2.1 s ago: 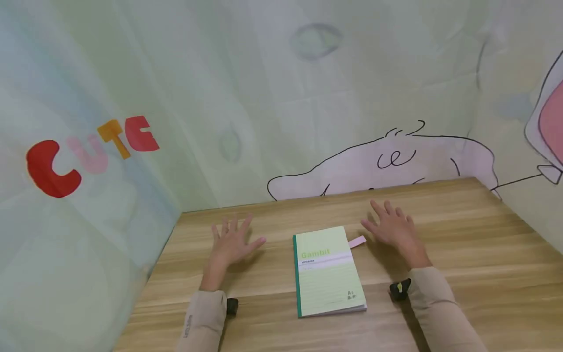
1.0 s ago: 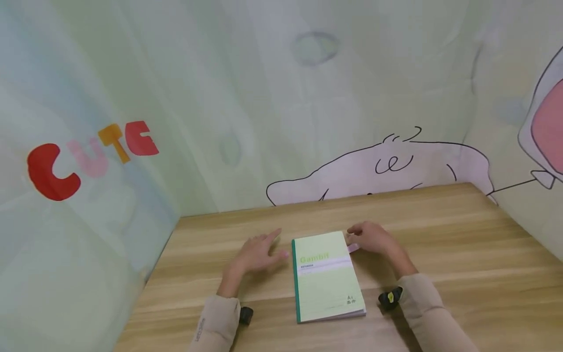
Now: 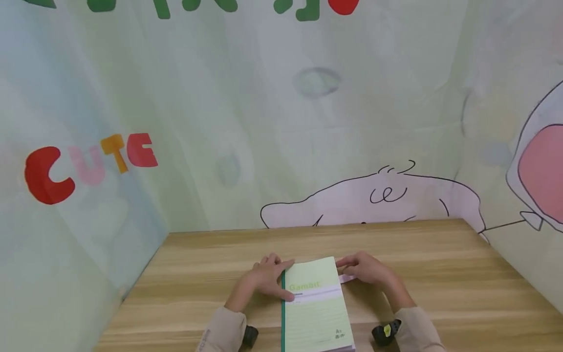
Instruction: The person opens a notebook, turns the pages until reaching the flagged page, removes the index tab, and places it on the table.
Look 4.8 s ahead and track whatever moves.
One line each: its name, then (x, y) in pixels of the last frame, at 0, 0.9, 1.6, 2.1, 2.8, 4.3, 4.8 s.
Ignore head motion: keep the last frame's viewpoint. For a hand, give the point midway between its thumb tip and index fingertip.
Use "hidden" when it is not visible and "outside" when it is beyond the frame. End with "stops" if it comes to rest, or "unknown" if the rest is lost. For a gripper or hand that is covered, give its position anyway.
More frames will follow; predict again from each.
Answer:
light green notebook with lined pages: (315, 305) (316, 304) (315, 304) (315, 303) (315, 303) (301, 309) (284, 305)
left hand: (285, 276) (285, 275) (285, 275) (284, 274) (296, 277) (282, 265) (239, 265)

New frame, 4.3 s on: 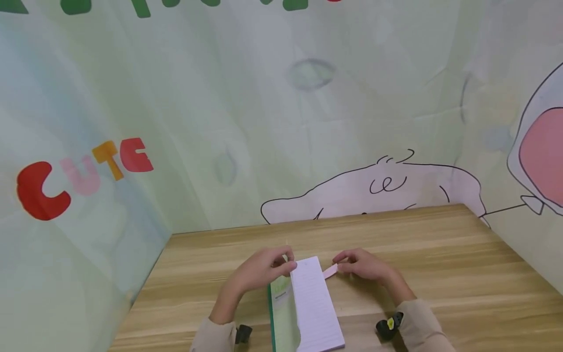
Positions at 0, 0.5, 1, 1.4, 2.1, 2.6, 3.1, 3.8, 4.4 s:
light green notebook with lined pages: (305, 305) (289, 303) (272, 307) (283, 306) (301, 302) (306, 303) (309, 299) stops
left hand: (284, 264) (242, 267) (223, 276) (231, 278) (254, 277) (256, 287) stops
right hand: (324, 264) (322, 264) (319, 262) (323, 262) (335, 256) (337, 256) (338, 252) (334, 241) (331, 245)

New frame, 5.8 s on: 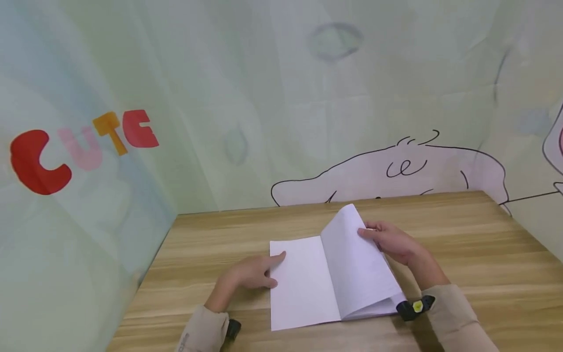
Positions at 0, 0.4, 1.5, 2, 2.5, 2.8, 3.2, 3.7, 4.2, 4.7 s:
left hand: (272, 267) (269, 265) (265, 257) stops
right hand: (344, 233) (332, 237) (299, 265) (293, 277) (288, 292) (291, 286) (299, 269) (326, 243) (349, 229) (359, 230)

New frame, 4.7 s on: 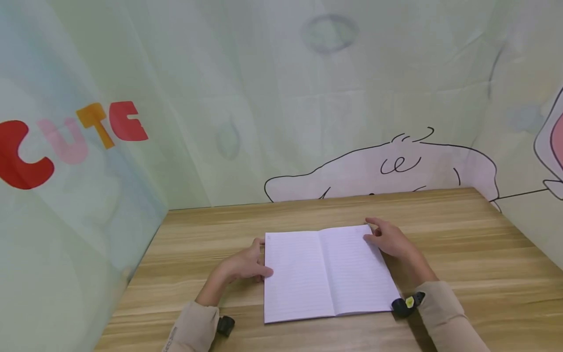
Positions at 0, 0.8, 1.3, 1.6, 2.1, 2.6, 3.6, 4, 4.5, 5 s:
right hand: (353, 227) (354, 233) (356, 248) (357, 246) (346, 239) (331, 236) (301, 261) (297, 269) (285, 268) (286, 280)

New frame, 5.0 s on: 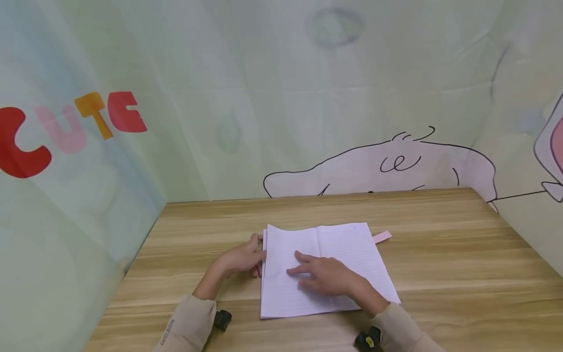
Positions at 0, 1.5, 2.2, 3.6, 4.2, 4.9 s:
right hand: (283, 275) (319, 245) (344, 228) (346, 225) (347, 244) (348, 238)

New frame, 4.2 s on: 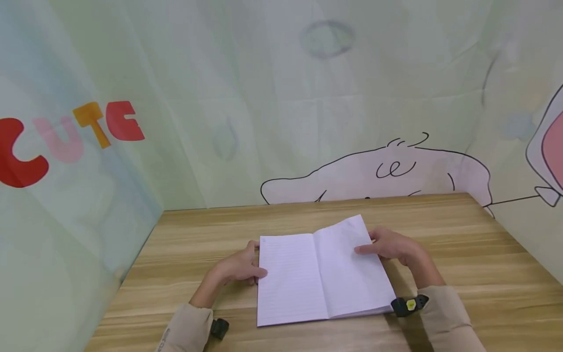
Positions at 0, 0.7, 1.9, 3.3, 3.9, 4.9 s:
right hand: (344, 250) (344, 244) (318, 233) (278, 269) (275, 288) (302, 258)

